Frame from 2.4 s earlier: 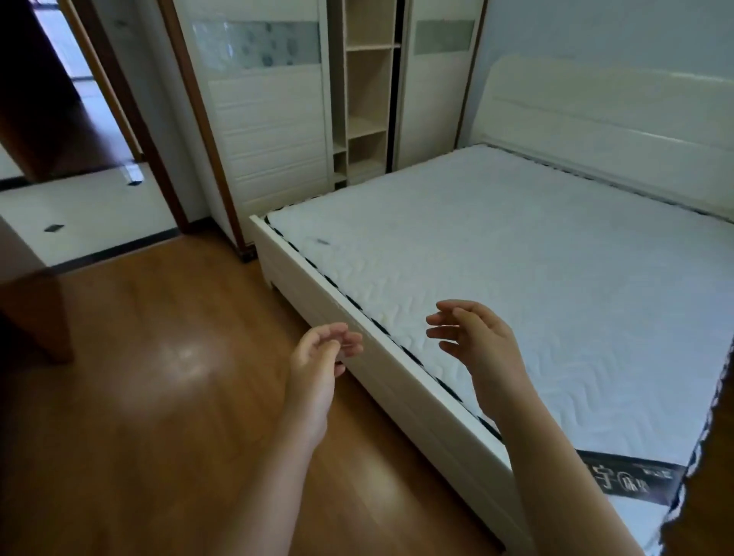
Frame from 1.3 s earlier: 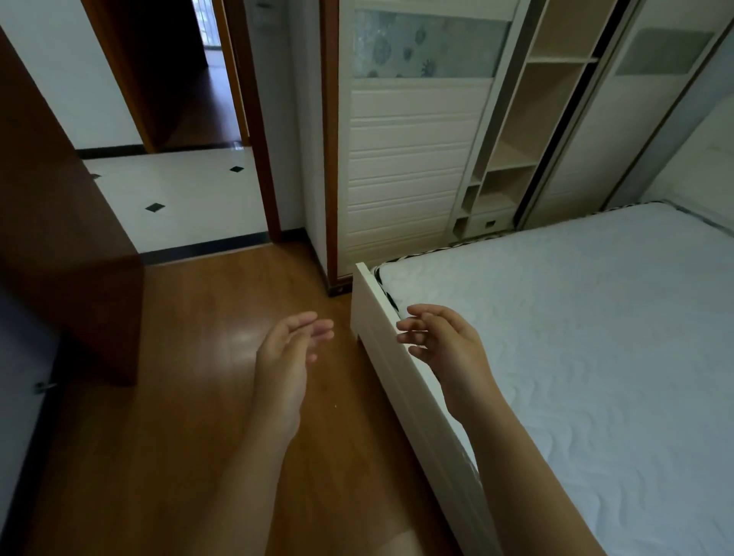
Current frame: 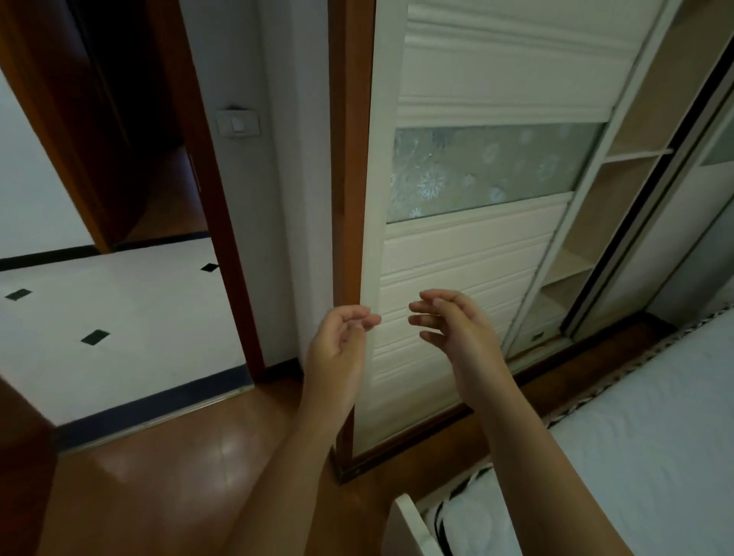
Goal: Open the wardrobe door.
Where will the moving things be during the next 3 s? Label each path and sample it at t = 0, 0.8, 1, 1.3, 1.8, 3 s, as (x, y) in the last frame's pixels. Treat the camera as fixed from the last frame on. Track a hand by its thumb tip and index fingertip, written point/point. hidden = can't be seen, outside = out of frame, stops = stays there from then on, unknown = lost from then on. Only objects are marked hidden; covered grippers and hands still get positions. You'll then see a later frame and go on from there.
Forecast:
white sliding wardrobe door with floral glass band: (487, 172) (487, 172) (487, 172) (479, 167) (488, 165) (538, 156)
left hand: (361, 317)/(376, 311) (405, 200)/(412, 175) (417, 192)/(424, 160) (413, 198)/(415, 156) (415, 194)/(425, 163) (481, 195)/(494, 158)
right hand: (433, 298)/(418, 292) (427, 187)/(433, 180) (428, 166)/(445, 164) (414, 163)/(439, 163) (421, 164)/(449, 163) (488, 160)/(509, 156)

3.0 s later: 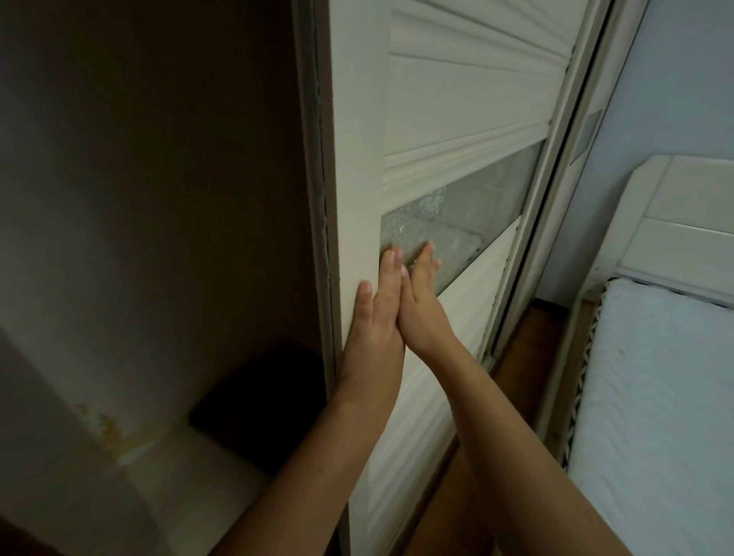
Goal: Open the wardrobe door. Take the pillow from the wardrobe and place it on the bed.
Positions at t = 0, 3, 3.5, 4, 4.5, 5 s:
white sliding wardrobe door with floral glass band: (456, 218) (540, 157) (541, 173) stops
olive knitted pillow: (262, 407) (262, 407) (262, 407) (262, 407) (262, 407) (286, 390)
right hand: (395, 261)/(425, 239) (517, 184)/(526, 173) (550, 198)/(536, 186) (428, 247)/(419, 239) (341, 343)/(334, 344) (302, 415)/(298, 416)

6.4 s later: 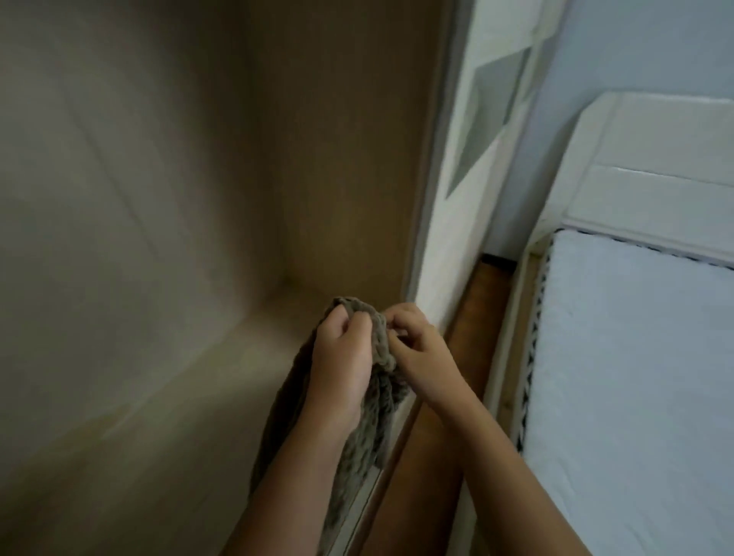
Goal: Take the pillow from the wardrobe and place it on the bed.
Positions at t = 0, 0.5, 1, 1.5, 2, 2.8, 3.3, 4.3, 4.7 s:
olive knitted pillow: (333, 418) (570, 354) (659, 244) (667, 312) (717, 247) (671, 235) (675, 215) (647, 202) (610, 256)
left hand: (358, 315)/(363, 331) (619, 261)/(629, 271) (697, 196)/(726, 202) (708, 215)/(727, 220) outside (717, 154)/(723, 151) (694, 146)/(700, 144) (649, 177)/(652, 177) (584, 227)/(588, 227)
right hand: (367, 326)/(360, 331) (592, 279)/(590, 276) outside/(719, 207) outside outside outside/(732, 178) (721, 162)/(713, 163) (675, 173)/(667, 174) (617, 234)/(610, 234)

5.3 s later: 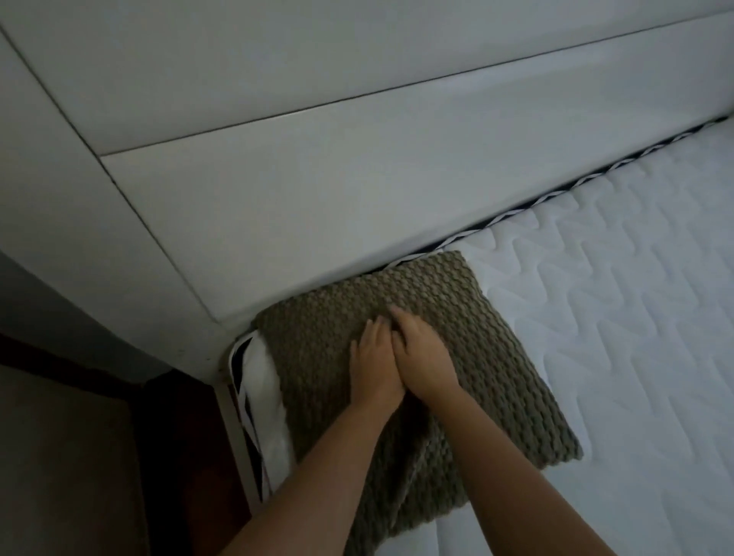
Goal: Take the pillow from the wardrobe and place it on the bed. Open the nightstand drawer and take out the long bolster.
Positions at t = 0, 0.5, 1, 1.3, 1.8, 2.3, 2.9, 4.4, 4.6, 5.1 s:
left hand: (395, 344)/(383, 312) (398, 383)/(377, 356) (373, 320)/(358, 293) (380, 338)/(364, 304) (381, 350)/(370, 319) (386, 418)/(364, 389) (441, 499)/(483, 491) unknown
right hand: (395, 327)/(390, 304) (436, 343)/(448, 310) (371, 319)/(369, 289) (406, 310)/(412, 283) (415, 333)/(419, 299) (445, 385)/(451, 348) (594, 443)/(560, 412) unknown

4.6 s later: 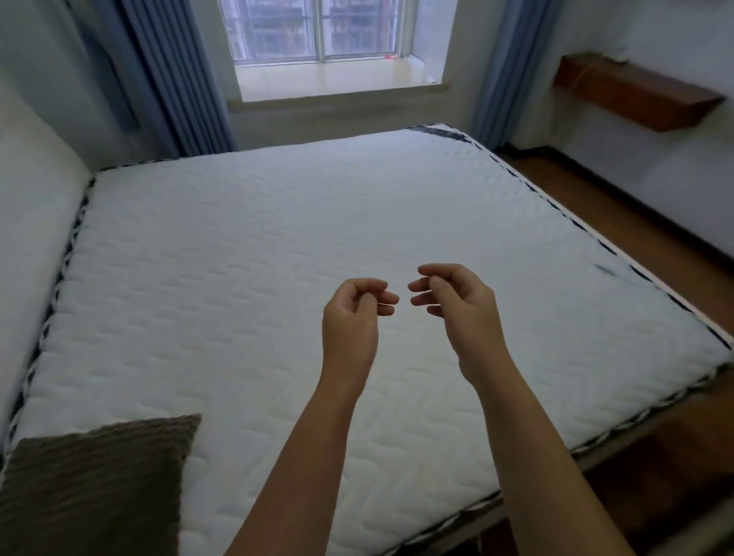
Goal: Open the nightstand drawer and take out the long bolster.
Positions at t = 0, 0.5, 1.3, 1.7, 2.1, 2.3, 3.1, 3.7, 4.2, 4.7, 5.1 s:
left hand: (368, 292)/(392, 285) (565, 248)/(594, 241) outside outside outside outside outside outside outside outside outside
right hand: (434, 274)/(419, 267) (623, 238)/(614, 231) outside outside outside outside outside outside outside outside outside

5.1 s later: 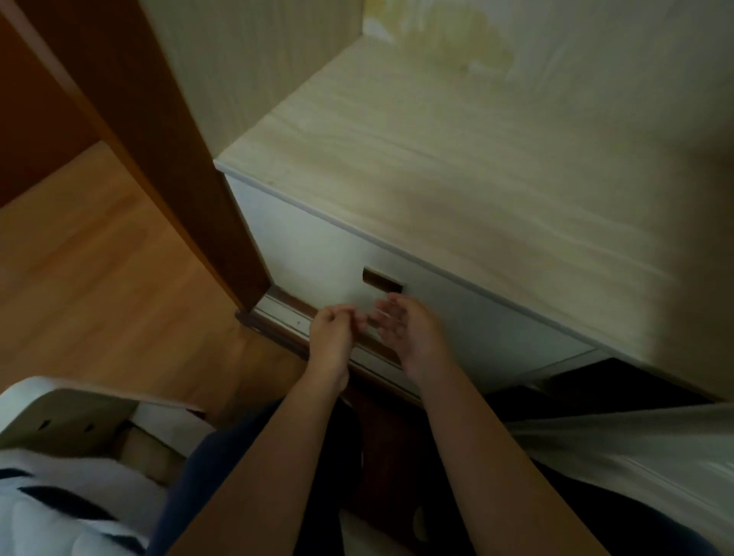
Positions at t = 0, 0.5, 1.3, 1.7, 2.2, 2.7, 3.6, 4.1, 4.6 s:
white drawer with metal handle: (384, 282) (384, 282) (383, 284) (376, 301) (362, 337) (353, 330) stops
long light gray bolster: hidden hidden hidden (380, 286) (380, 286) (380, 286) (380, 286) (379, 283) (360, 275)
left hand: (344, 313)/(361, 306) (350, 298)/(360, 290) (352, 290)/(362, 280) (345, 290)/(358, 279) (348, 285)/(362, 278) (371, 311)/(382, 311) (447, 332)/(428, 315) (456, 331)/(427, 289) (449, 341)/(427, 304)
right hand: (392, 298)/(384, 298) (385, 277)/(375, 286) (377, 291)/(377, 296) (361, 323)/(361, 327) (337, 369)/(341, 373) (339, 386)/(339, 376) (485, 331)/(478, 327) (473, 302)/(479, 313) (434, 329)/(443, 335)

